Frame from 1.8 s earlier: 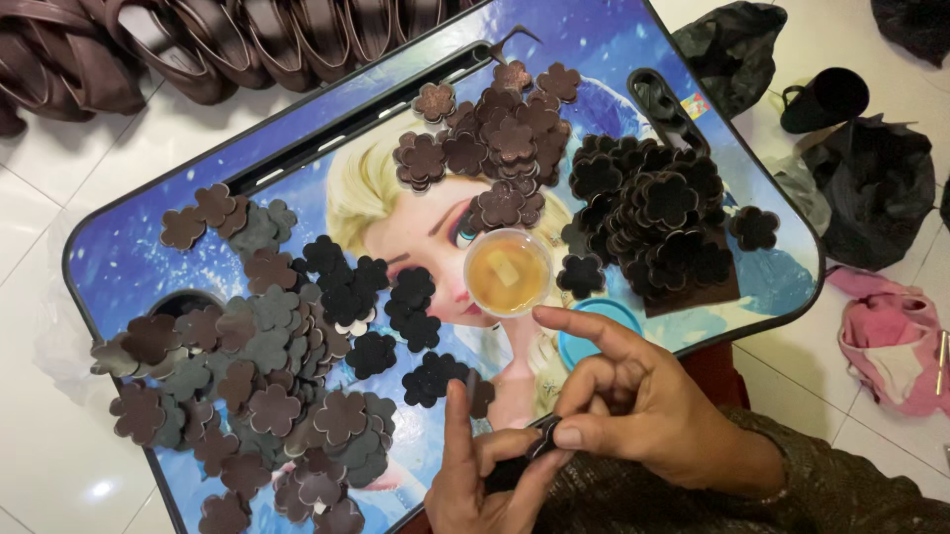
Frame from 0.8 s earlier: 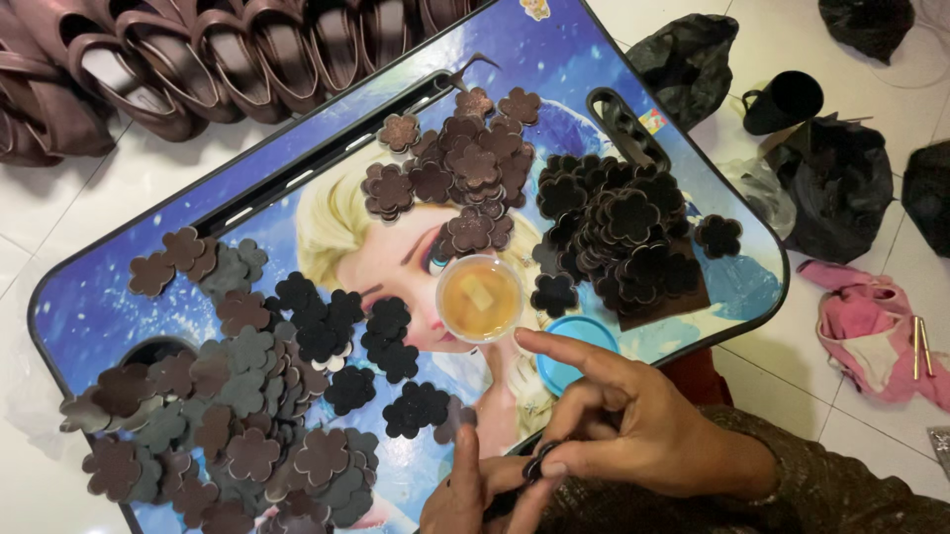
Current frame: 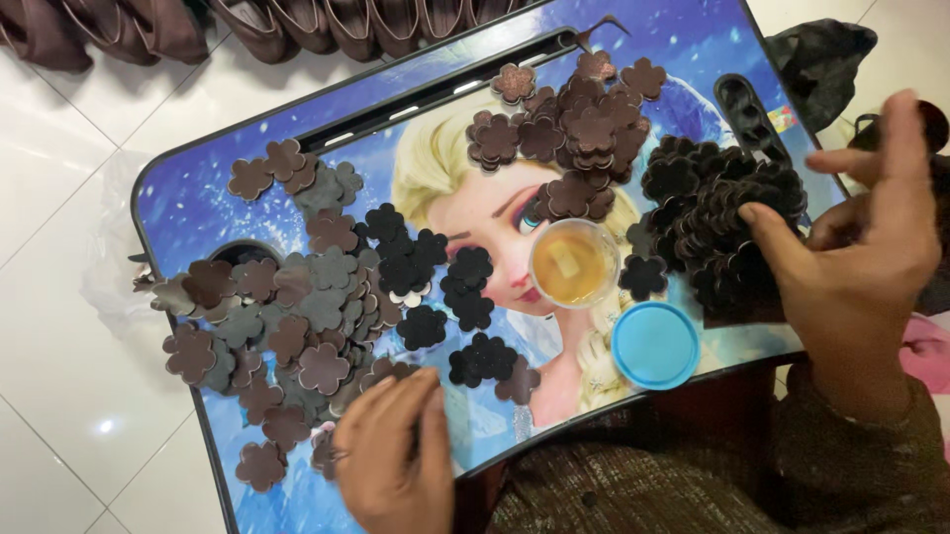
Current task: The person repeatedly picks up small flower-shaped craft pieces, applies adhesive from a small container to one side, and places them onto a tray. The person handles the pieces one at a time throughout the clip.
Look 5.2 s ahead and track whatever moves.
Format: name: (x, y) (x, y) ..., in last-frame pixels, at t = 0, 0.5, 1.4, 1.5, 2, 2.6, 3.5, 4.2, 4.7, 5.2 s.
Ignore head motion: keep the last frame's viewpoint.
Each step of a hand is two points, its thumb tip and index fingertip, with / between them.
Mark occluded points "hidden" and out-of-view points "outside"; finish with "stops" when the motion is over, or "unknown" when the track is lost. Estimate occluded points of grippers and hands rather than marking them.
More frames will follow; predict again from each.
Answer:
left hand: (434, 393)/(422, 374) (420, 324)/(406, 302) (305, 220)/(272, 170) (333, 191)/(277, 121) (373, 232)/(351, 178) (394, 352)/(319, 291) (400, 425)/(423, 363) (482, 407)/(465, 373) (507, 379)/(475, 338) (509, 371)/(480, 340)
right hand: (757, 214)/(894, 118) (667, 276)/(698, 212) (640, 316)/(637, 256) (641, 318)/(636, 256) (634, 307)/(630, 246) (630, 293)/(625, 232) (617, 303)/(612, 244) (600, 317)/(594, 255) (568, 348)/(573, 267) (557, 344)/(570, 274)

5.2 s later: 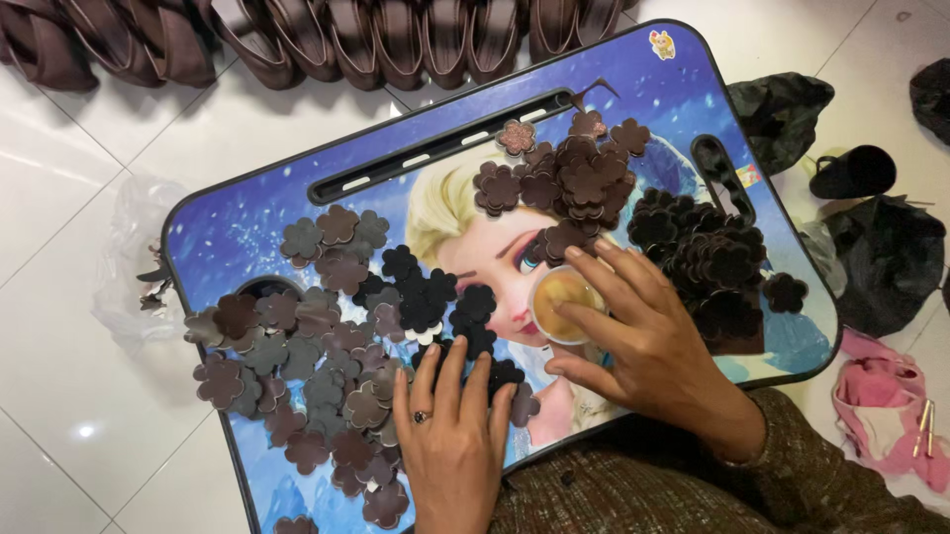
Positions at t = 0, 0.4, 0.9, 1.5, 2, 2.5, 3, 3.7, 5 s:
black flower cutout with white back: (505, 378) (502, 376) (505, 375) (533, 380) (541, 382) (540, 388) (561, 417) (552, 388) (543, 396)
left hand: (506, 390)/(479, 362) (497, 390)/(484, 383) (491, 386)/(476, 362) (517, 401)/(469, 339) (524, 403)/(476, 336) (519, 404)/(469, 338) (538, 416)/(505, 351) (396, 379)/(373, 372) (411, 422)/(408, 402)
right hand: (551, 369)/(563, 305) (575, 399)/(584, 336) (577, 401)/(589, 352) (583, 395)/(550, 383) (580, 395)/(547, 381) (588, 381)/(565, 354) (587, 411)/(590, 349) (581, 389)/(589, 311) (574, 400)/(575, 317)

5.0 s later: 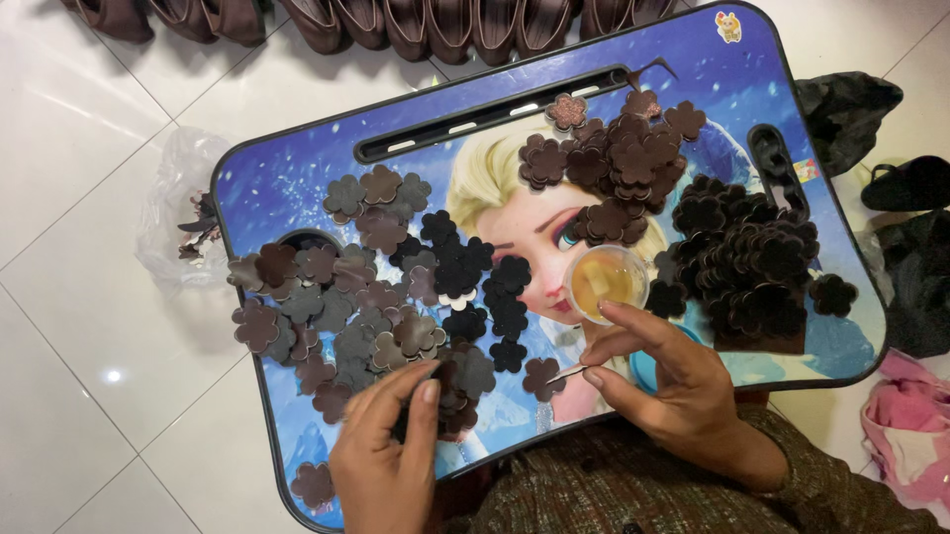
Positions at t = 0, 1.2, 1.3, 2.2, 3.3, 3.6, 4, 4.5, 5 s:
brown flower cutout: (436, 371) (557, 392) stops
left hand: (431, 389)/(429, 369) (521, 372)/(566, 364) (522, 373)/(565, 365) (558, 392)/(556, 357) (559, 397)/(536, 347) (559, 398)/(536, 345) (530, 378)/(529, 342) (550, 387)/(525, 337) (559, 395)/(532, 340)
right hand: (596, 384)/(607, 300) (602, 385)/(604, 267) (599, 385)/(603, 266) (596, 386)/(613, 270) (587, 393)/(589, 284) (587, 392)/(591, 282) (587, 389)/(594, 279) (609, 362)/(617, 266) (584, 397)/(586, 288)

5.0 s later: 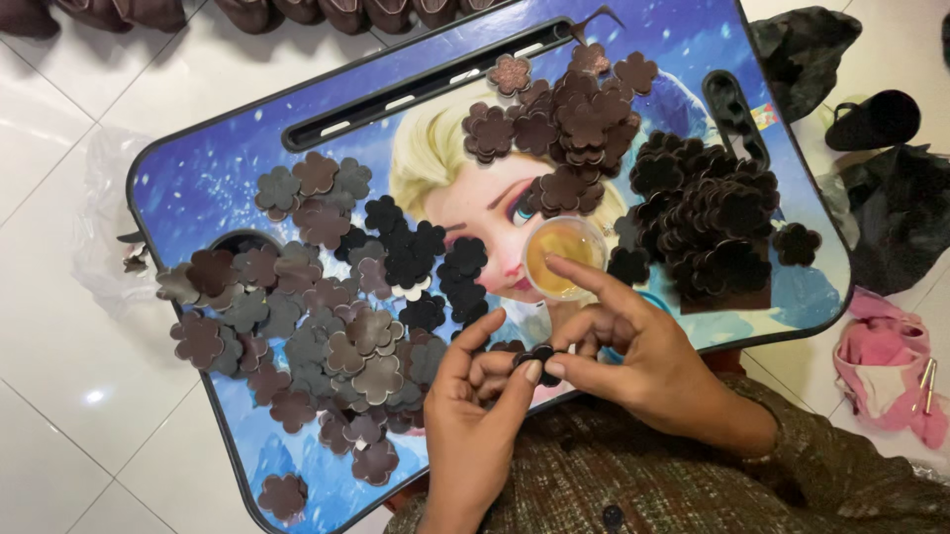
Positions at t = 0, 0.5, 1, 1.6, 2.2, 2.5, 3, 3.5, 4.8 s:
black flower cutout with white back: (539, 363) (543, 361) (541, 361) (559, 376) (637, 302) (748, 194) (755, 197) stops
brown flower cutout: (537, 366) (541, 365) (539, 365) (555, 380) (631, 306) (745, 198) hidden hidden hidden
black flower cutout with white back: hidden hidden hidden hidden hidden (467, 344) hidden hidden (488, 352)
left hand: (533, 373)/(503, 321) (532, 372)/(498, 318) (530, 375)/(496, 322) (545, 395)/(506, 329) (532, 382)/(502, 323) (412, 373)/(382, 342) (487, 357)/(462, 342) (485, 363)/(468, 343) (476, 373)/(472, 365)
right hand: (558, 374)/(551, 262) (558, 375)/(555, 261) (555, 373)/(552, 260) (577, 384)/(571, 268) (652, 313)/(698, 205) (752, 205)/(888, 109) (720, 210)/(783, 157) (542, 328)/(557, 259) (617, 394)/(593, 355)

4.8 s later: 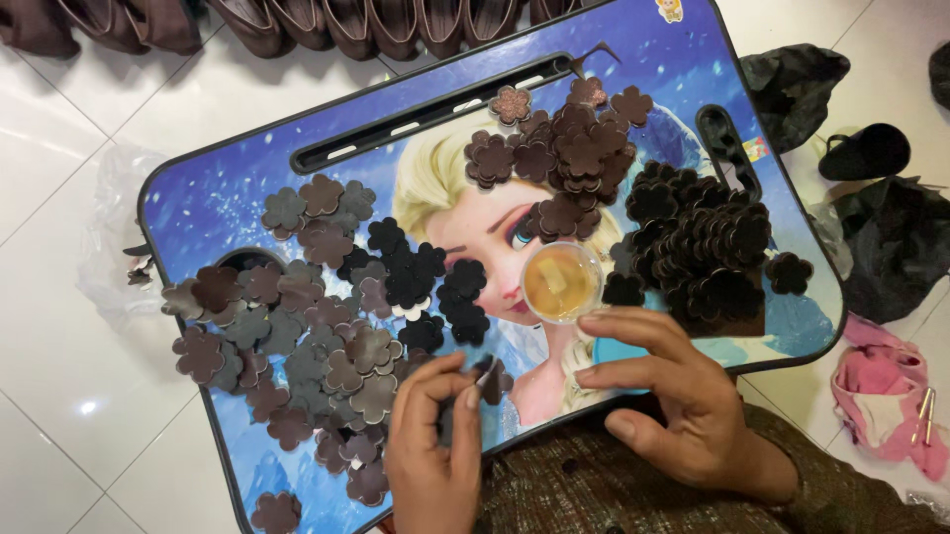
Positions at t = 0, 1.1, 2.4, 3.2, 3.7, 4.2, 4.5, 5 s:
black flower cutout with white back: (485, 372) (537, 389) (543, 394) (520, 383) stops
black flower cutout with white back: hidden (474, 325) (474, 325) (474, 325) (464, 330) (455, 335) (494, 377) (517, 383)
left hand: (473, 393)/(469, 385) (525, 409)/(497, 364) (535, 414)/(513, 372) (516, 399)/(498, 378) (494, 347)/(478, 327) (459, 354)/(452, 348) (465, 375)/(474, 379) (485, 381)/(501, 385)
right hand: (612, 418)/(589, 379) (556, 388)/(549, 306) (564, 399)/(564, 311) (566, 401)/(569, 306) (579, 377)/(585, 297) (567, 379)/(568, 302) (552, 389)/(532, 373) (545, 403)/(517, 392)

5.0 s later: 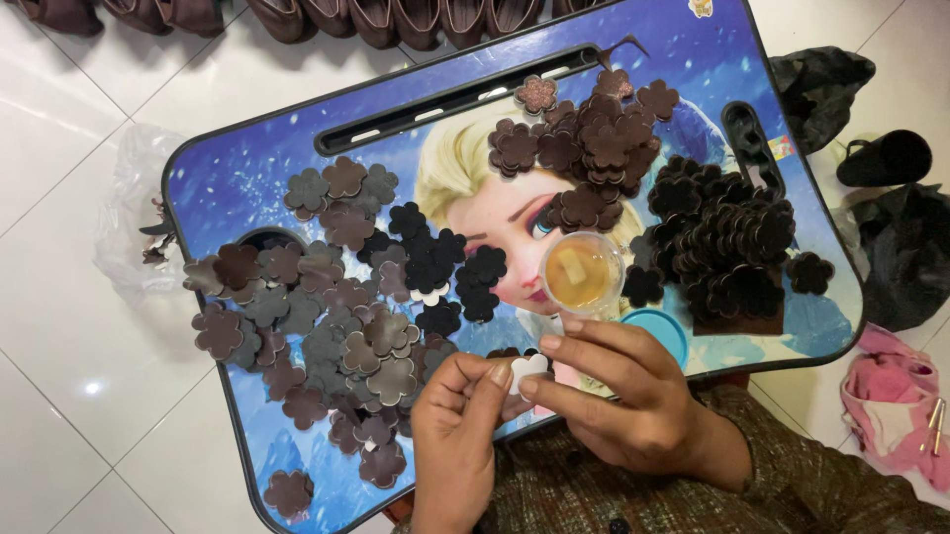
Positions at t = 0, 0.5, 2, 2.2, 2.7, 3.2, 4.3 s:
black flower cutout with white back: (528, 374) (531, 377) (556, 376) (549, 377) (544, 380) (544, 381) (584, 386)
brown flower cutout: hidden hidden hidden hidden hidden (446, 360) (538, 379)
left hand: (497, 370)/(513, 375) (499, 372)/(512, 379) (377, 338)/(366, 335) (351, 348)/(341, 340) (479, 380)/(445, 341) (448, 383)/(437, 354) (520, 388)/(510, 336)
right hand: (558, 394)/(532, 380) (562, 398)/(537, 381) (583, 377)/(593, 309) (578, 379)/(585, 309) (574, 380)/(579, 313) (576, 383)/(580, 313) (614, 385)/(613, 282)

